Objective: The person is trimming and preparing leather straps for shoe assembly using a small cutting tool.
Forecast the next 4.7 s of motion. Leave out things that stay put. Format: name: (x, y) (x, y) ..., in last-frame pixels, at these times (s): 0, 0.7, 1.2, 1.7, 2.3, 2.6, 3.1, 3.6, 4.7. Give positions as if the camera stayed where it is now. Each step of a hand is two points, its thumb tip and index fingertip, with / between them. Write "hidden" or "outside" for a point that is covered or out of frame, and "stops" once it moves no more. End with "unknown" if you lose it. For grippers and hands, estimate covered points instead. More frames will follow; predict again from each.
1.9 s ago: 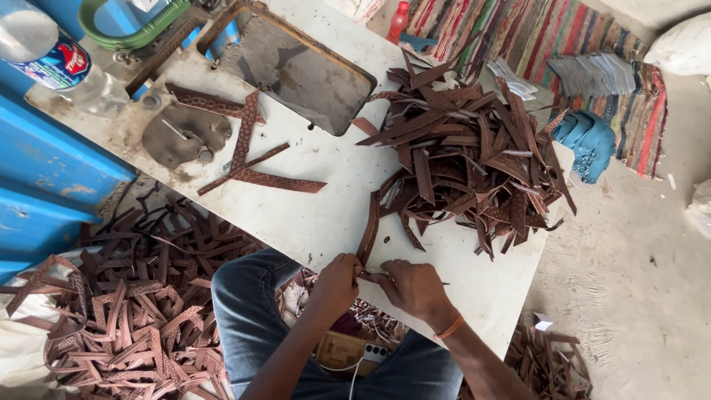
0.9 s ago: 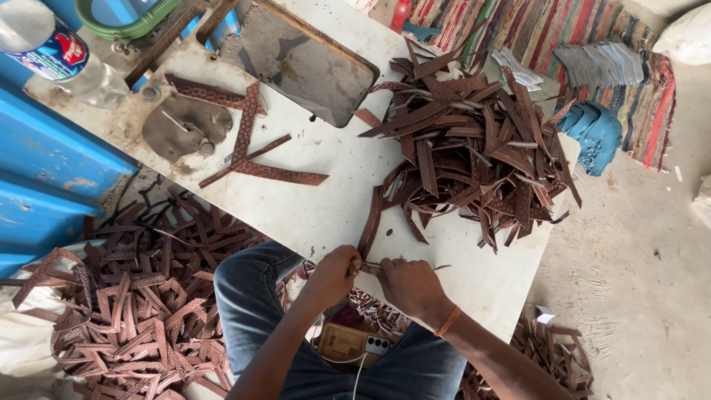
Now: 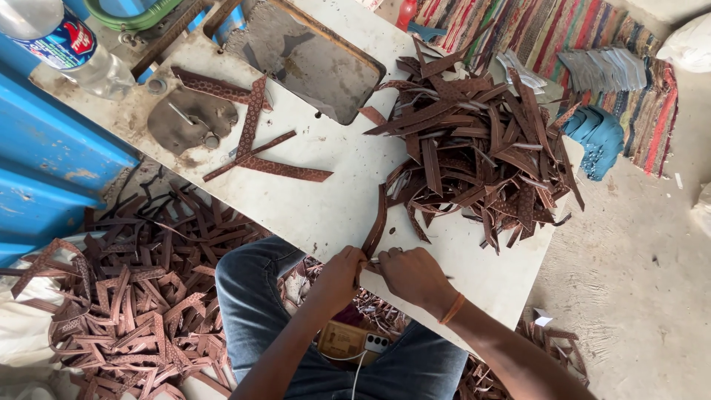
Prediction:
small metal thread snips: (377, 262) (388, 272) (390, 271) (395, 270) (386, 267) stops
left hand: (355, 276)/(360, 263) (357, 276)/(359, 265) (359, 281)/(358, 266) (364, 268)/(362, 268) (367, 266)/(366, 265) (368, 268)/(366, 265) (366, 265)/(364, 264) (366, 267)/(365, 264) (358, 267)/(358, 263)

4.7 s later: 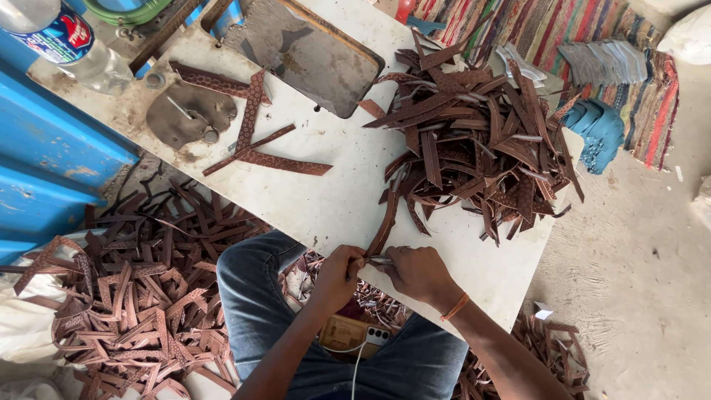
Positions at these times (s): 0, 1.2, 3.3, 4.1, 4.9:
small metal thread snips: (382, 261) (375, 264) hidden (399, 289) (443, 269)
brown leather sandal strap: (409, 112) (409, 112) (409, 112) (445, 128) (335, 232)
left hand: (359, 261)/(360, 257) (352, 265)/(357, 260) (364, 317)/(366, 311) (435, 140)/(434, 133) (337, 248)/(341, 243)
right hand: (382, 267)/(393, 261) (371, 273)/(385, 267) (383, 275)/(381, 265) (400, 285)/(403, 277) (430, 267)/(422, 266)

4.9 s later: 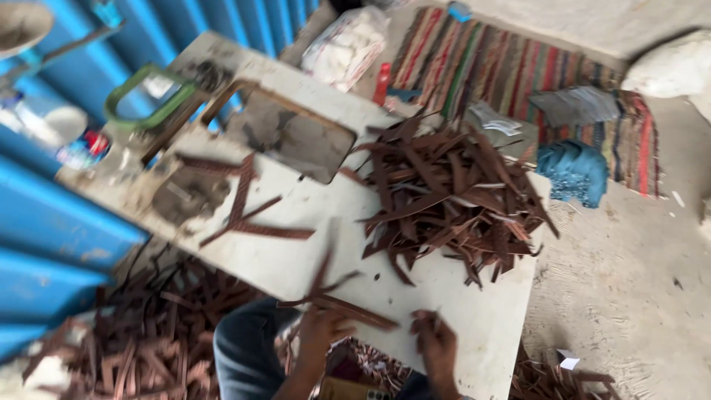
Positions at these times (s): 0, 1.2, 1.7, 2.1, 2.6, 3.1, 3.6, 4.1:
small metal thread snips: (431, 322) (359, 331) (379, 325) (374, 321) (371, 319) (372, 318) (370, 317) (368, 314)
brown leather sandal strap: (324, 291) (355, 293) (358, 298) (362, 298) stops
left hand: (324, 308)/(329, 302) (355, 330)/(349, 311) (350, 316)/(351, 311) stops
right hand: (418, 320)/(411, 320) (350, 337)/(353, 327) (367, 327)/(382, 321) (370, 325)/(385, 327) (367, 323)/(383, 327) (367, 322)/(384, 325) (365, 319)/(381, 324) (364, 319)/(381, 319)

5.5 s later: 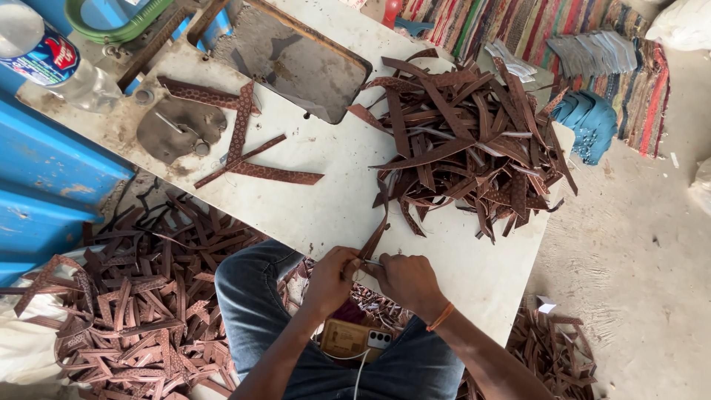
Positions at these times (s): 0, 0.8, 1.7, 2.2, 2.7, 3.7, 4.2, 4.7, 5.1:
small metal thread snips: (374, 264) (375, 268) (375, 267) (377, 270) (370, 267) (342, 298) (434, 278) (434, 286) (445, 281)
brown leather sandal strap: (370, 244) (369, 245) (368, 244) (368, 248) (368, 247) (315, 270) hidden hidden hidden
brown leather sandal strap: (423, 158) (423, 158) (423, 158) (423, 158) (423, 158) (423, 158) (423, 158) (385, 143) (342, 243)
left hand: (356, 261)/(358, 256) (356, 268)/(355, 266) (349, 265)/(347, 263) (348, 264)/(346, 263) (343, 260)/(342, 260) (297, 298)/(304, 298) (377, 255)/(371, 257) (383, 185)/(380, 181) (353, 278)/(350, 283)
right hand: (373, 269)/(389, 270) (373, 272)/(387, 273) (371, 271)/(387, 276) (376, 270)/(388, 272) (368, 271)/(382, 273) (331, 314)/(328, 297) (419, 278)/(419, 270) (421, 279)/(421, 279) (430, 272)/(423, 273)

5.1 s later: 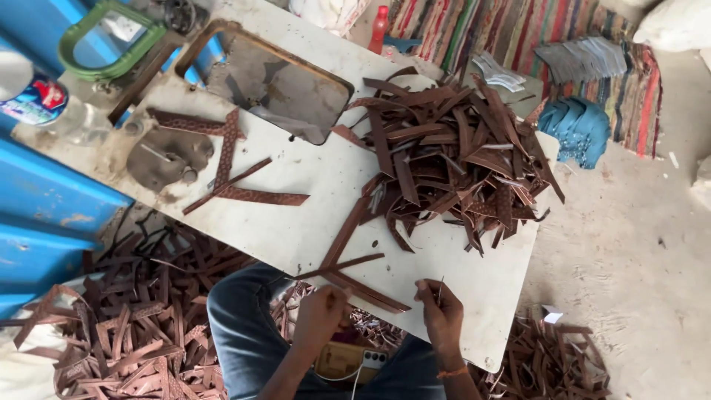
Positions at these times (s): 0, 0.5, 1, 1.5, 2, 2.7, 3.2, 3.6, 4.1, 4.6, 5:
small metal thread snips: (437, 294) (391, 268) (360, 290) (376, 288) (373, 289) (367, 284) (369, 281) (369, 280) (366, 280) (365, 281) (382, 287)
brown leather sandal strap: (336, 258) (352, 257) (353, 255) (359, 254) stops
left hand: (345, 293)/(343, 298) (351, 285)/(345, 278) (348, 298)/(344, 275) (346, 279)/(347, 277) (351, 281)/(351, 280) (347, 279)/(347, 276) (349, 281)/(350, 278) (345, 280)/(347, 275) (346, 279)/(347, 275) (345, 277)/(347, 274) (351, 280)/(347, 279)
right hand: (421, 285)/(416, 286) (388, 271)/(394, 248) (347, 298)/(351, 296) (366, 287)/(377, 284) (365, 291)/(381, 293) (363, 287)/(381, 289) (364, 286)/(383, 289) (366, 285)/(382, 288) (364, 286)/(379, 284) (365, 287)/(379, 285) (369, 294)/(384, 283)

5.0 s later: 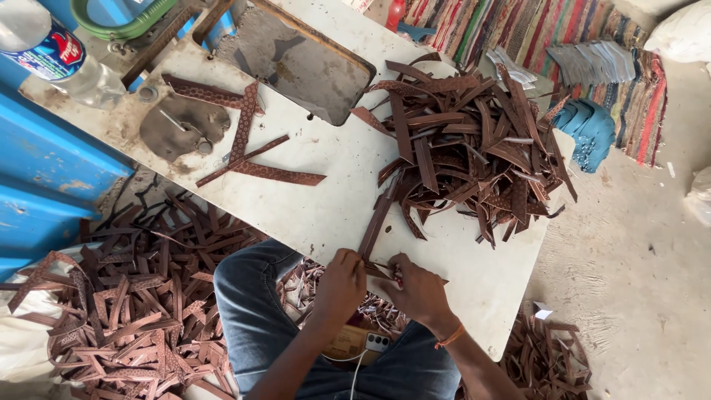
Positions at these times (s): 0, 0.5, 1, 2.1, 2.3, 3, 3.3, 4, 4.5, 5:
small metal thread snips: (392, 272) (397, 277) (382, 269) (373, 263) (376, 266) (373, 265) (370, 265) (371, 266) (380, 265) (385, 277)
left hand: (360, 264)/(356, 263) (365, 260)/(358, 262) (360, 262)/(353, 261) (354, 262)/(349, 260) (353, 262)/(349, 262) (347, 261)/(346, 259) (344, 260)/(347, 259) (344, 260)/(347, 259) (340, 260)/(347, 259) (262, 282)/(271, 282)
right hand: (379, 279)/(394, 269) (383, 278)/(400, 270) (371, 275)/(393, 273) (368, 268)/(390, 275) (370, 269)/(392, 275) (365, 272)/(387, 275) (364, 270)/(384, 274) (363, 271)/(384, 273) (367, 274)/(386, 274) (368, 291)/(375, 271)

